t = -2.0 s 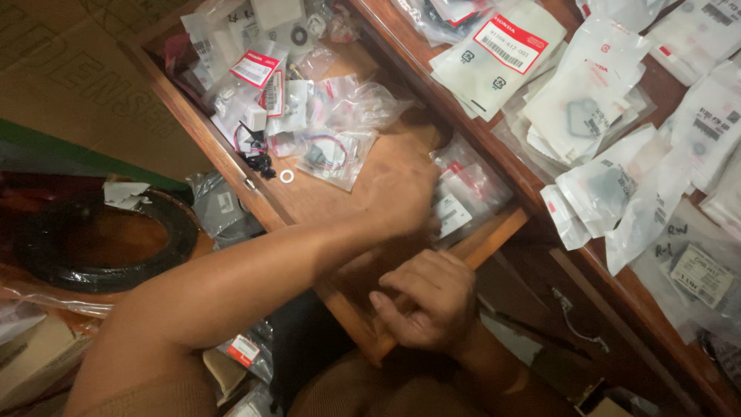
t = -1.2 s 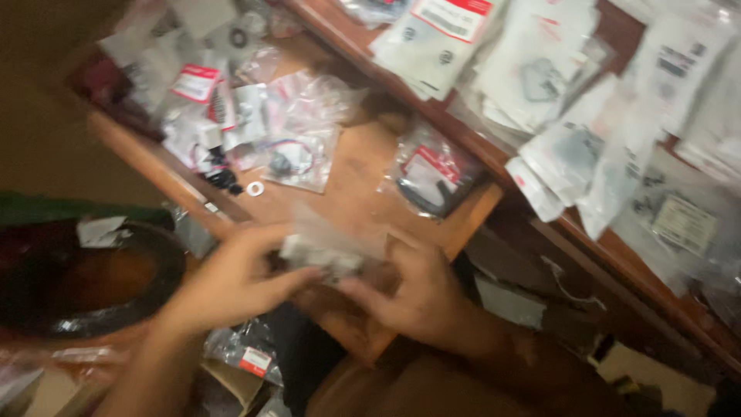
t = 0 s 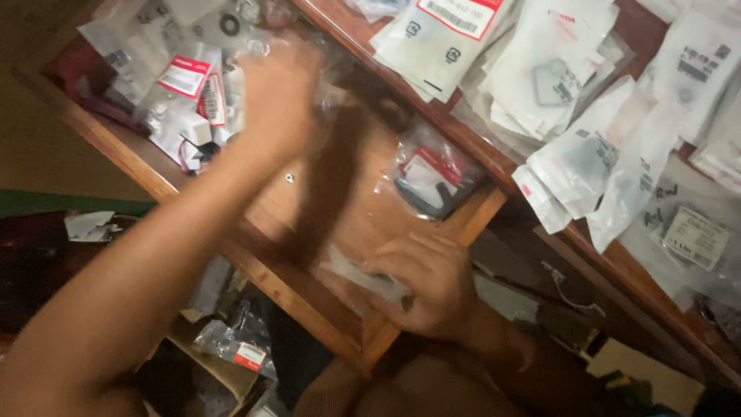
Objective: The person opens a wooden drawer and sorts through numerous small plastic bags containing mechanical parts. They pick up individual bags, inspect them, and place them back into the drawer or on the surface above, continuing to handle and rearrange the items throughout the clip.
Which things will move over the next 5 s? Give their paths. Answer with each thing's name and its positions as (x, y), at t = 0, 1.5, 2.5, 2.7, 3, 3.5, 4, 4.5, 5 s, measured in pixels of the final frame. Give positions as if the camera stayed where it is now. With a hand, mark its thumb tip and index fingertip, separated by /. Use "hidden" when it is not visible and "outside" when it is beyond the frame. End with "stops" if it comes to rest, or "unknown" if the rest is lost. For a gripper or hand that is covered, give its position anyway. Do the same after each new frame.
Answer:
stack of small clear parts bags: (365, 276) (369, 303) (341, 297) (343, 295) (342, 270) (375, 205) (407, 235) (408, 236) (403, 240)
white bag with small dark washer: (214, 16) (214, 16) (214, 16) (206, 1) outside (242, 122) (263, 168) (325, 156) (389, 159)
left hand: (328, 106)/(316, 61) (435, 157)/(419, 110) outside outside outside (148, 150)/(152, 133) (264, 186)/(261, 203) (301, 224)/(323, 205) (365, 221)/(360, 170)
right hand: (366, 292)/(373, 268) (372, 312)/(380, 288) (338, 307)/(353, 293) (336, 306)/(353, 293) (342, 290)/(351, 267) (386, 199)/(373, 185) (421, 236)/(404, 213) (421, 235)/(400, 207) (411, 221)/(402, 209)

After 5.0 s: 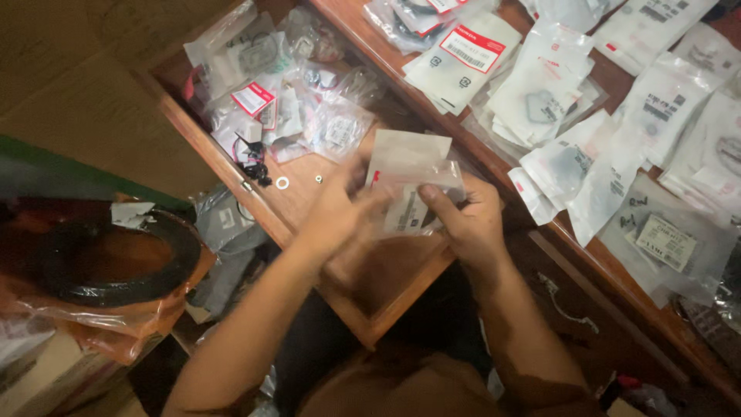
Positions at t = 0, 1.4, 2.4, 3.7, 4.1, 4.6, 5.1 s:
stack of small clear parts bags: (417, 206) (379, 217) (376, 222) (388, 199) (392, 212) (394, 217) (394, 221)
bag with large black ring seal: hidden hidden (252, 37) (364, 132) (341, 140) (360, 134) (379, 104)
left hand: (389, 184)/(388, 149) (291, 138)/(304, 97) (293, 110)/(272, 84) (342, 139)/(344, 133) (318, 103)/(328, 110) (346, 128)/(350, 121) (331, 106)/(339, 96)
right hand: (425, 191)/(418, 184) (386, 227)/(386, 215) (385, 235)/(380, 219) (395, 211)/(391, 196) (401, 224)/(392, 208) (399, 228)/(392, 214) (397, 232)/(399, 219)

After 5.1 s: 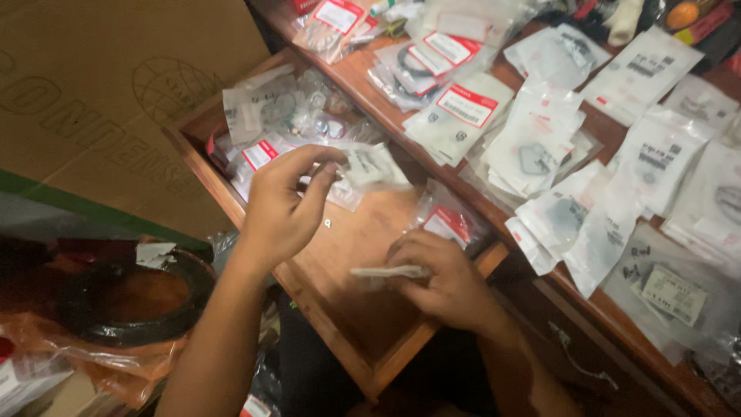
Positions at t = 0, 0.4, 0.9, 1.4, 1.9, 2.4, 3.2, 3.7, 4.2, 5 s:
stack of small clear parts bags: (390, 273) (385, 273) (372, 270) (381, 250) (388, 251) (394, 252) (401, 241) (404, 242) (402, 244) (398, 235)
bag with large black ring seal: (373, 168) (364, 179) (351, 182) (362, 197) (369, 211) (374, 215) (395, 195) (393, 198) (389, 201) (353, 180)
left hand: (329, 171)/(337, 161) (350, 165)/(340, 150) (341, 171)/(337, 158) (358, 183)/(358, 174) (368, 188)/(366, 181) (373, 187)/(372, 181) (377, 195)/(378, 177) (373, 193)/(376, 176) (370, 188)/(374, 174) (339, 169)/(344, 161)
right hand: (393, 283)/(394, 271) (385, 282)/(387, 270) (375, 278)/(372, 266) (385, 259)/(382, 244) (390, 261)/(385, 245) (394, 267)/(391, 248) (409, 251)/(407, 239) (406, 251)/(405, 240) (403, 249)/(404, 239) (411, 223)/(411, 217)

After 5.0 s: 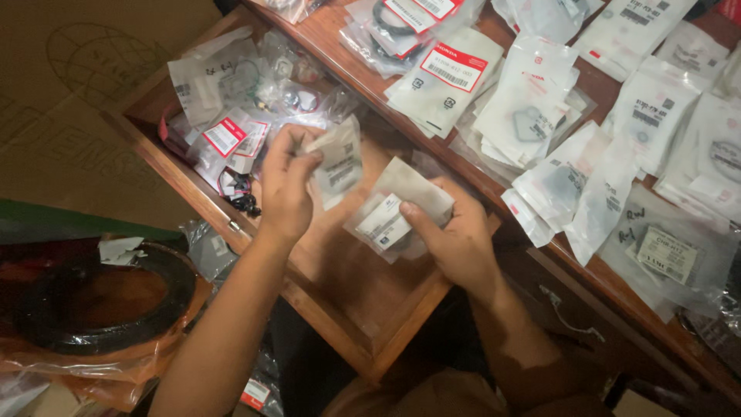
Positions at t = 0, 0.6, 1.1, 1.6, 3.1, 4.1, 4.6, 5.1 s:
stack of small clear parts bags: (391, 220) (397, 218) (403, 212) (406, 223) (394, 222) (361, 270) stops
white bag with small dark washer: (415, 193) (415, 191) (418, 185) (414, 190) hidden (351, 259) stops
bag with large black ring seal: (336, 162) (328, 177) (358, 204) (371, 212) (365, 237) hidden hidden hidden
bunch of clear bags with white labels: hidden hidden hidden hidden (248, 105) (225, 101) (218, 93) (233, 96)
left hand: (318, 150)/(324, 141) (319, 147)/(346, 137) (371, 200)/(370, 140) (394, 205)/(385, 176) (228, 110)/(232, 89) (205, 110)/(206, 83) (197, 104)/(193, 78) (206, 97)/(194, 84)
right hand: (405, 207)/(403, 199) (406, 207)/(406, 200) (409, 199)/(405, 191) (414, 205)/(408, 197) (397, 221)/(399, 211) (376, 276)/(371, 264) (376, 276)/(372, 263) (379, 281)/(377, 268)

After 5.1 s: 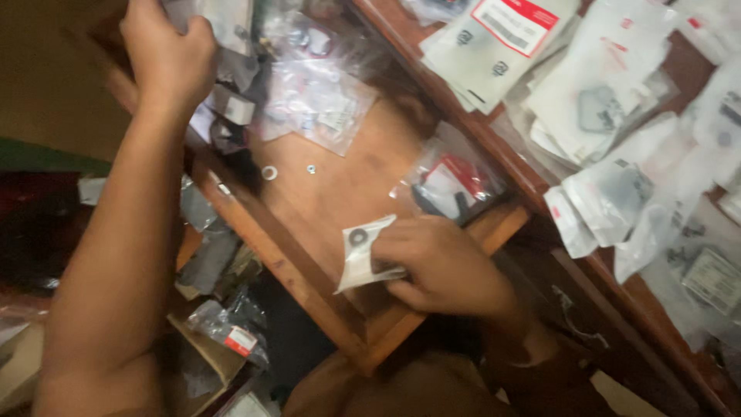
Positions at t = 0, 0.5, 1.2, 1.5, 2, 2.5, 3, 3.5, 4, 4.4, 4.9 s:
stack of small clear parts bags: (373, 264) (370, 258) (368, 264) (372, 264) (368, 272) (370, 273) (371, 271) (374, 254) (374, 253) (368, 246) (367, 247)
red-labelled clear bag with small black ring: hidden hidden hidden (205, 2) (262, 52) (329, 119) (253, 176) (240, 210) (316, 62) (341, 86) (341, 86)
bunch of clear bags with white labels: (226, 29) (283, 58) stops
small white box: (235, 108) (235, 108) (235, 108) (235, 108) (235, 108) (235, 108) (235, 108) (235, 108) (228, 87) (221, 65) (210, 28)
left hand: (193, 22)/(178, 3) (265, 6)/outside (262, 69)/(261, 60) outside (219, 40)/(204, 32) (281, 92)/(273, 59) (275, 90)/(299, 81) (272, 107)/(275, 109) (283, 28)/(285, 24) (227, 116)/(230, 66) (189, 25)/(224, 26)
right hand: (391, 281)/(391, 268) (387, 277)/(386, 262) (388, 284)/(385, 269) (392, 285)/(390, 270) (390, 289)/(388, 276) (388, 288)/(387, 274) (390, 289)/(387, 273) (391, 265)/(383, 248) stops

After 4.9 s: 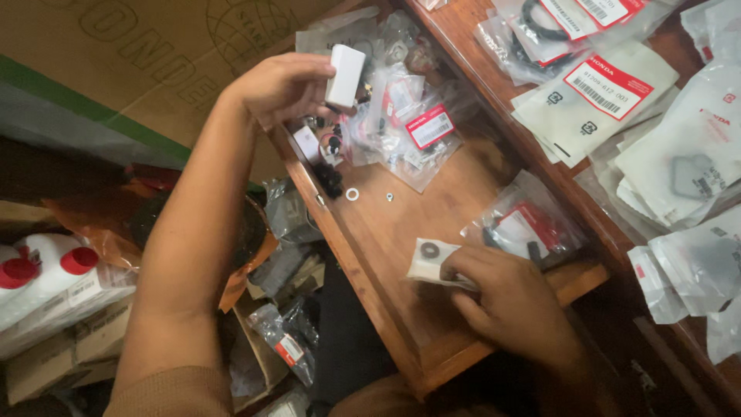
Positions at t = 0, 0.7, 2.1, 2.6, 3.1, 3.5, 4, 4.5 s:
stack of small clear parts bags: (440, 269) (445, 274) (451, 282) (445, 275) stops
white bag with small dark washer: (433, 257) (439, 264) (442, 270) (438, 263) stops
small white box: (345, 76) (419, 177) (354, 102) hidden hidden hidden hidden hidden
small white box: (307, 142) (307, 142) (307, 142) (318, 124) (329, 108) (337, 95) (345, 150) (353, 202)
left hand: (331, 73)/(354, 76) (395, 196)/(433, 144) (352, 126)/(354, 75) (317, 140)/(296, 116) (317, 154)/(314, 135) (347, 107)/(334, 80) (332, 165)/(329, 139) (364, 204)/(339, 179)

